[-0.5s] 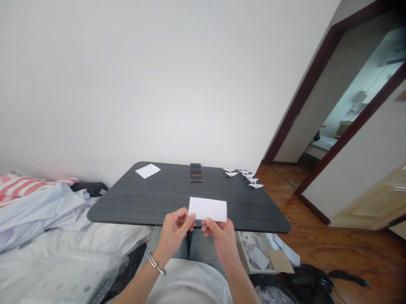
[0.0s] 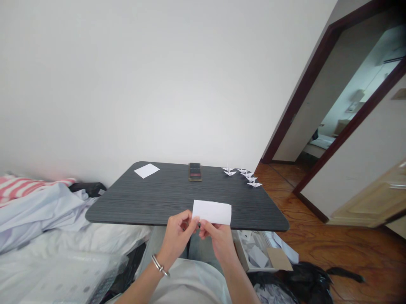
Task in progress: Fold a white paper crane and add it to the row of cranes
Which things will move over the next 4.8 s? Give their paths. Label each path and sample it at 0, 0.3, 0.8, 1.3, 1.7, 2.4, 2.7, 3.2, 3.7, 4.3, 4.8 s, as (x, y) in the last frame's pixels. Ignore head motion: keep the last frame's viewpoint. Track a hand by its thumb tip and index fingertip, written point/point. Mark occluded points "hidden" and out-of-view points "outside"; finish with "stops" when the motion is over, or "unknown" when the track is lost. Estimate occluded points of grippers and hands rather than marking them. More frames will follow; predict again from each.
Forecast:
white sheet of folding paper: (212, 212) (209, 211) (200, 204) (203, 207) (198, 209) (207, 204) (201, 207) (199, 210) (204, 206) (211, 209) (210, 209)
left hand: (200, 218)/(195, 230) (197, 217)/(193, 229) (190, 212)/(186, 222) (196, 216)/(195, 222) (203, 219)/(202, 221) (181, 209)/(178, 215) (199, 220)/(199, 218) (199, 219)/(197, 224) (186, 213)/(184, 219) (199, 216)/(195, 225) (202, 221)/(198, 228)
right hand: (201, 220)/(201, 226) (208, 220)/(209, 225) (223, 214)/(227, 220) (214, 214)/(212, 222) (210, 218)/(209, 227) (216, 214)/(214, 220) (212, 216)/(210, 224) (210, 218)/(209, 226) (215, 214)/(213, 222) (203, 220)/(203, 226) (204, 220)/(204, 230)

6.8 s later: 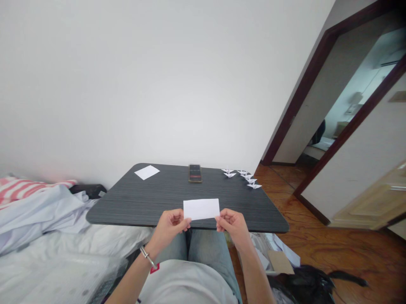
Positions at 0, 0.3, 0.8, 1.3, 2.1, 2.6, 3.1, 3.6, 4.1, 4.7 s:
white sheet of folding paper: (202, 209) (203, 208) (205, 205) (199, 210) (197, 216) (196, 215) (200, 222) (195, 226) (189, 220) (193, 221)
left hand: (192, 220)/(186, 227) (190, 218)/(186, 223) (183, 212)/(181, 218) (182, 208)/(184, 219) (187, 215)/(183, 213) (184, 209)/(180, 218) (181, 208)/(184, 210) (190, 219)/(192, 220) (185, 212)/(182, 217) (188, 214)/(187, 214)
right hand: (215, 217)/(218, 221) (216, 217)/(219, 222) (218, 215)/(218, 221) (214, 217)/(214, 223) (216, 214)/(213, 224) (212, 217)/(213, 224) (217, 212)/(217, 219) (210, 214)/(211, 221) (211, 221)/(206, 208) (206, 226)/(198, 219)

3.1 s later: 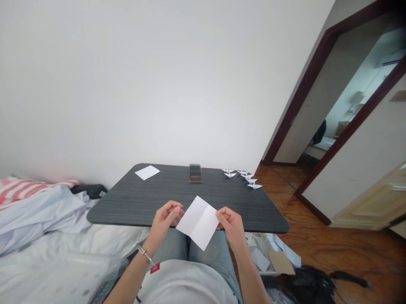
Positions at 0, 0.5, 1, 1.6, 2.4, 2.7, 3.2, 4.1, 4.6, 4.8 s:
white sheet of folding paper: (199, 222) (194, 226) (188, 219) (192, 221) (196, 222) (198, 223) (198, 222) (197, 216) stops
left hand: (180, 208)/(183, 210) (189, 219)/(191, 220) (184, 211)/(181, 217) (187, 214)/(186, 214) (187, 227)/(191, 222) (188, 223)/(191, 224) (190, 228)/(188, 228) (192, 221)/(190, 220) (194, 220)/(189, 211) (195, 220)/(189, 208)
right hand: (216, 212)/(217, 219) (209, 214)/(210, 221) (210, 220)/(205, 207) (205, 225)/(197, 219) (206, 225)/(202, 219) (202, 231)/(202, 228) (202, 229)/(203, 228) (204, 217)/(200, 217) stops

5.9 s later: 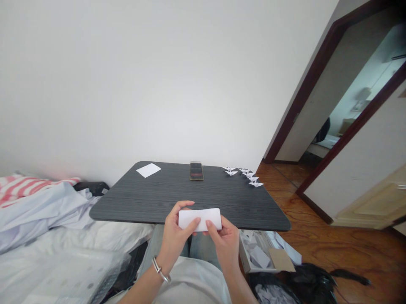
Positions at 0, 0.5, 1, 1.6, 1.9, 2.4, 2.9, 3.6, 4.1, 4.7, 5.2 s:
left hand: (200, 217)/(193, 205) (200, 217)/(193, 206) (201, 218)/(194, 206) (199, 216)/(191, 202) (199, 216)/(192, 202) (199, 218)/(192, 202) (201, 221)/(194, 204) (202, 218)/(193, 204) (202, 218)/(194, 204) (203, 223)/(194, 201) (205, 226)/(194, 200)
right hand: (207, 221)/(203, 220) (210, 218)/(218, 205) (210, 217)/(205, 219) (210, 216)/(204, 214) (210, 216)/(205, 216) (210, 216)/(206, 221) (210, 215)/(207, 222) (211, 216)/(207, 222) (211, 216)/(206, 217) stops

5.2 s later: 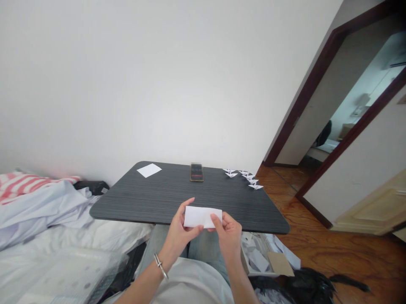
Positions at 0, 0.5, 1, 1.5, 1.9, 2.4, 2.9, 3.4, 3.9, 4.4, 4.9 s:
left hand: (205, 227)/(194, 200) (204, 226)/(192, 199) (204, 223)/(193, 199) (195, 218)/(187, 199) (194, 218)/(184, 199) (203, 226)/(201, 230) (201, 228)/(198, 233) (194, 224)/(190, 229) (200, 227)/(198, 227) (199, 222)/(195, 231) (200, 221)/(197, 232)
right hand: (212, 215)/(209, 218) (213, 214)/(209, 217) (213, 214)/(209, 216) (216, 212)/(213, 216) (216, 212)/(214, 215) (213, 214)/(212, 222) (213, 215)/(211, 220) (217, 212)/(214, 215) (214, 214)/(211, 218) (204, 222)/(203, 223) (200, 225)/(199, 230)

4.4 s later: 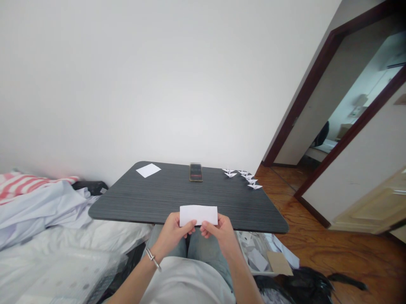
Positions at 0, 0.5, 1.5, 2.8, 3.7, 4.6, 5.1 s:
left hand: (197, 221)/(193, 230) (198, 220)/(195, 231) (196, 221)/(192, 232) (196, 221)/(192, 231) (195, 220)/(191, 229) (196, 221)/(192, 230) (185, 208)/(194, 219)
right hand: (202, 221)/(202, 222) (198, 224)/(197, 229) (208, 222)/(210, 228) (198, 223)/(198, 229) (218, 212)/(216, 211) (212, 216)/(213, 216) (211, 214)/(212, 218)

